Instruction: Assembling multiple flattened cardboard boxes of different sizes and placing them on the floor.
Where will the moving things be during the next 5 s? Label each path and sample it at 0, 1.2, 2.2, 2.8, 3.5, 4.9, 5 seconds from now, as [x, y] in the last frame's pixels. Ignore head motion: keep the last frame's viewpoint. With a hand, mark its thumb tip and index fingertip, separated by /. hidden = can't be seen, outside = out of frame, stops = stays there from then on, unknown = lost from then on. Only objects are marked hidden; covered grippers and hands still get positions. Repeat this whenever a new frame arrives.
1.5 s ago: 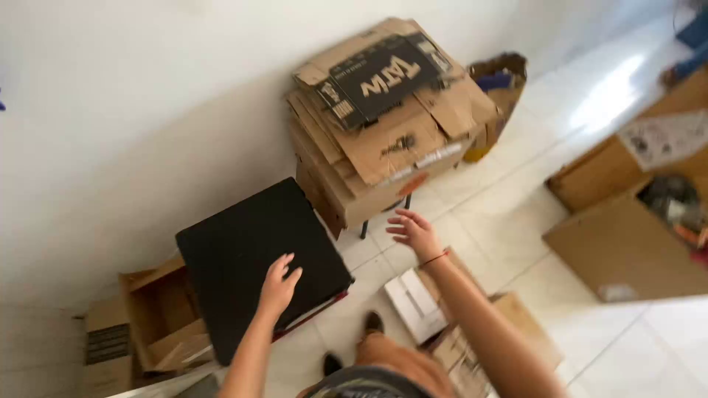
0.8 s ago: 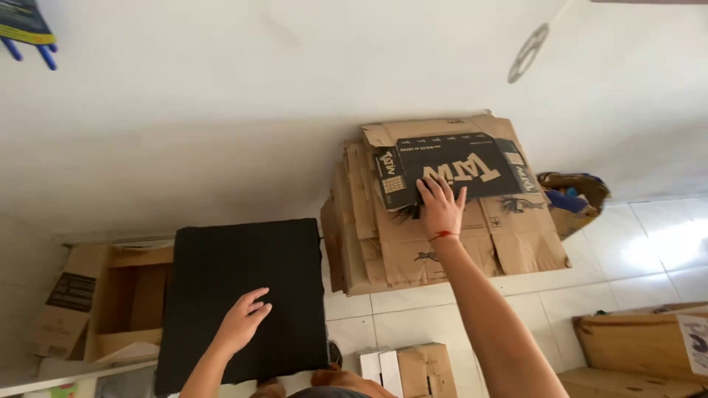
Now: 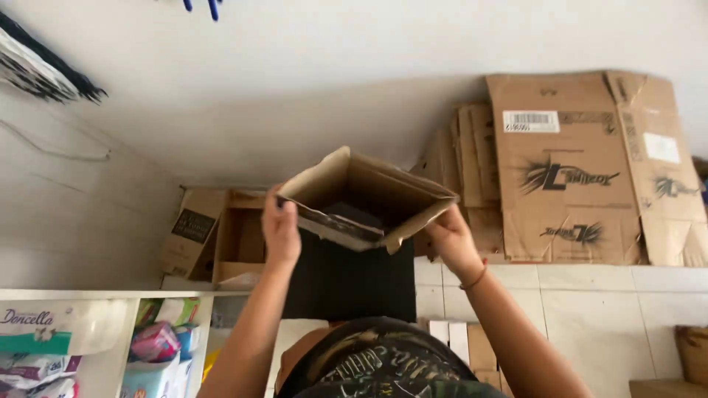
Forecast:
small black Tatin cardboard box: [363, 201] [352, 216] [350, 222] [353, 231] [347, 237] [333, 178] [340, 193]
left hand: [291, 204]/[283, 188] [358, 233]/[298, 185] [324, 179]/[315, 178] [355, 209]/[352, 195] [319, 237]/[303, 227] [309, 207]/[295, 188] [321, 211]/[291, 188]
right hand: [420, 219]/[423, 186] [374, 260]/[375, 231] [363, 181]/[357, 171] [374, 201]/[377, 188] [390, 229]/[377, 201] [398, 191]/[394, 168] [392, 202]/[391, 179]

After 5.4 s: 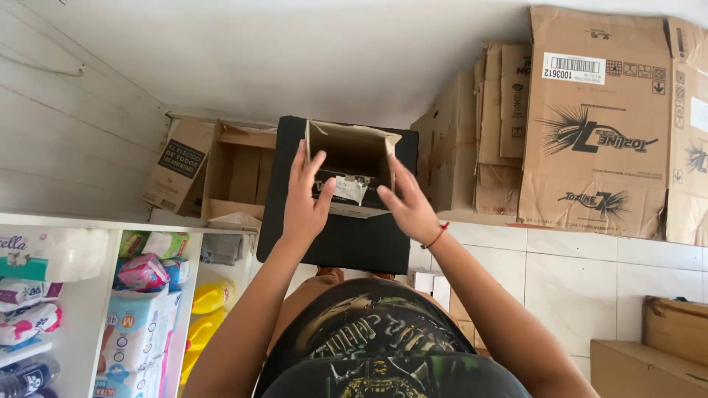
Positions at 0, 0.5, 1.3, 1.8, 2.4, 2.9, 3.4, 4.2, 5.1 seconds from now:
small black Tatin cardboard box: [352, 168] [348, 174] [344, 175] [350, 171] [361, 170] [367, 173] [377, 175] [374, 177] [371, 179]
left hand: [332, 180]/[324, 151] [306, 187]/[317, 162] [303, 193]/[308, 170] [325, 184]/[308, 168] [336, 191]/[335, 174] [353, 182]/[356, 146] [362, 149]/[373, 130] [354, 149]/[380, 141] [342, 162]/[371, 135]
right hand: [381, 189]/[390, 155] [381, 220]/[379, 183] [367, 203]/[361, 208] [378, 194]/[372, 177] [365, 196]/[384, 126] [390, 168]/[413, 147] [378, 164]/[406, 130] [398, 149]/[404, 139] [395, 151]/[400, 136]

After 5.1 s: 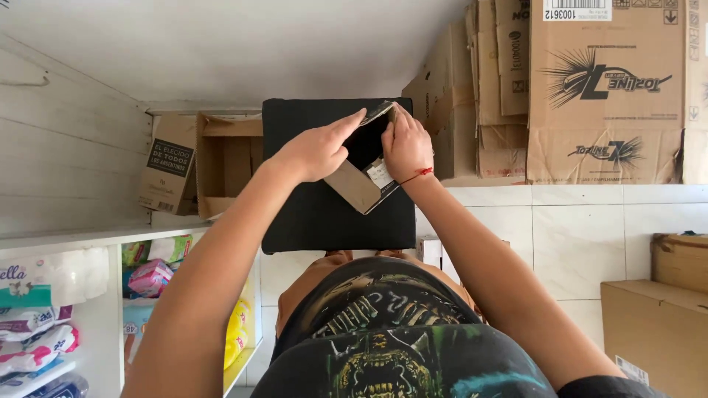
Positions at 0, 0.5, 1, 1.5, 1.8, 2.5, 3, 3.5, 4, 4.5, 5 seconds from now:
small black Tatin cardboard box: [367, 158] [373, 157] [372, 155] [371, 156] [363, 158] [361, 150] [370, 152] [368, 149] [471, 253] outside outside
left hand: [334, 145]/[361, 111] [349, 145]/[370, 114] [351, 149]/[375, 126] [368, 149]/[382, 134] [368, 151]/[376, 140] [345, 158]/[317, 125] [346, 156]/[333, 118] [339, 124]/[326, 126] [480, 221]/[467, 197] outside outside
right hand: [388, 124]/[392, 107] [387, 123]/[391, 103] [394, 125]/[389, 102] [392, 126]/[390, 105] [386, 125]/[386, 103] [379, 136]/[403, 103] [393, 115]/[405, 125] [409, 141]/[414, 139] [520, 278]/[503, 280] outside outside

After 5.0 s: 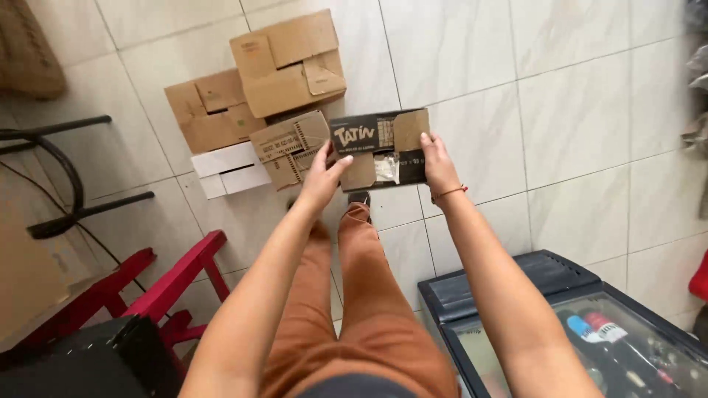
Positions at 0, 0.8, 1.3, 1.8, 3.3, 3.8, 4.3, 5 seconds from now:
small black Tatin cardboard box: [381, 149] [366, 128] [356, 118] [356, 118] hidden hidden hidden hidden
left hand: [353, 154]/[328, 137] [351, 120]/[366, 102] [287, 172]/[290, 150] outside/[58, 379] outside outside outside outside
right hand: [418, 132]/[421, 129] [367, 148]/[361, 155] [354, 147]/[347, 149] [137, 317]/[142, 307] unknown

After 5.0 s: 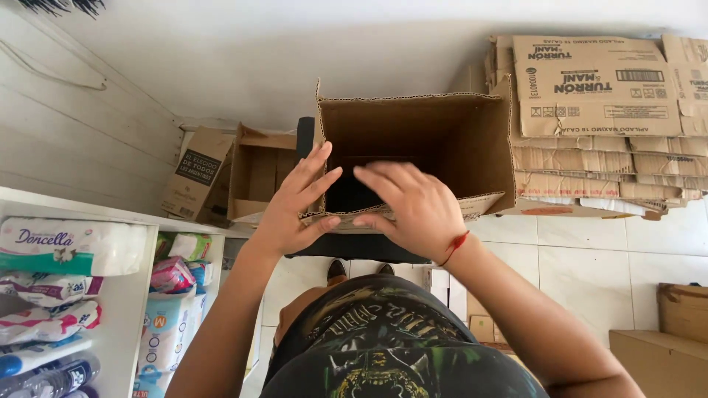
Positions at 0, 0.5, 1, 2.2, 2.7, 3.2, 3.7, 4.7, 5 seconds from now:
large brown Topline 7 cardboard box: [412, 160] [416, 166] [402, 166] [391, 167] [394, 162] [379, 162] [381, 167] [394, 137] [372, 162]
left hand: [344, 219]/[343, 169] [336, 223]/[342, 176] [332, 177]/[329, 177] [448, 122]/[423, 123] [455, 84]/[433, 87] [444, 144]/[450, 132] [310, 113]/[303, 133] [319, 164]/[301, 135] [301, 182]/[295, 155]
right hand: [355, 220]/[359, 172] [363, 179]/[352, 153] [434, 146]/[434, 121] [482, 153]/[474, 93] [486, 156]/[480, 109] [398, 185]/[409, 160] [470, 133]/[445, 137] [490, 175]/[468, 157] [442, 192]/[449, 155]

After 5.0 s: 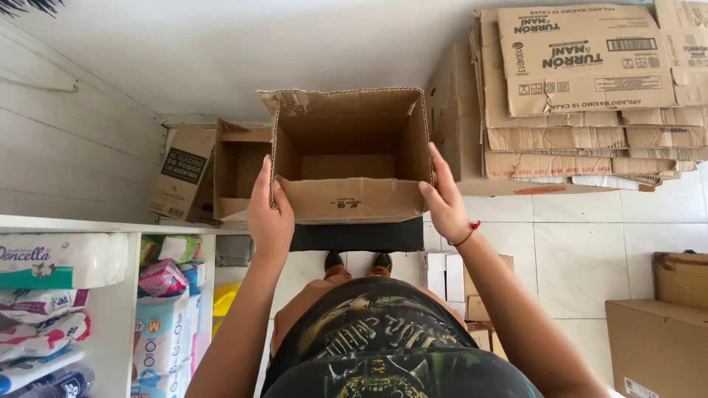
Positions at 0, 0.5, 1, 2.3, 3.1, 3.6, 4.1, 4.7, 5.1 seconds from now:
large brown Topline 7 cardboard box: [350, 157] [350, 167] [352, 166] [352, 175] [354, 182] [358, 178] [348, 183] [356, 175] [364, 178]
left hand: [275, 183]/[266, 156] [277, 187]/[273, 156] [290, 203]/[296, 163] [348, 184]/[345, 166] [378, 125]/[395, 114] [359, 128]/[383, 125] [374, 181]/[374, 155] [307, 183]/[279, 151] [332, 154]/[305, 138]
right hand: [425, 184]/[430, 145] [439, 223]/[408, 224] [371, 190]/[372, 176] [444, 164]/[445, 147] [365, 153]/[400, 119] [426, 124]/[428, 123] [370, 156]/[383, 126] [385, 161]/[412, 131] [404, 188]/[421, 168]

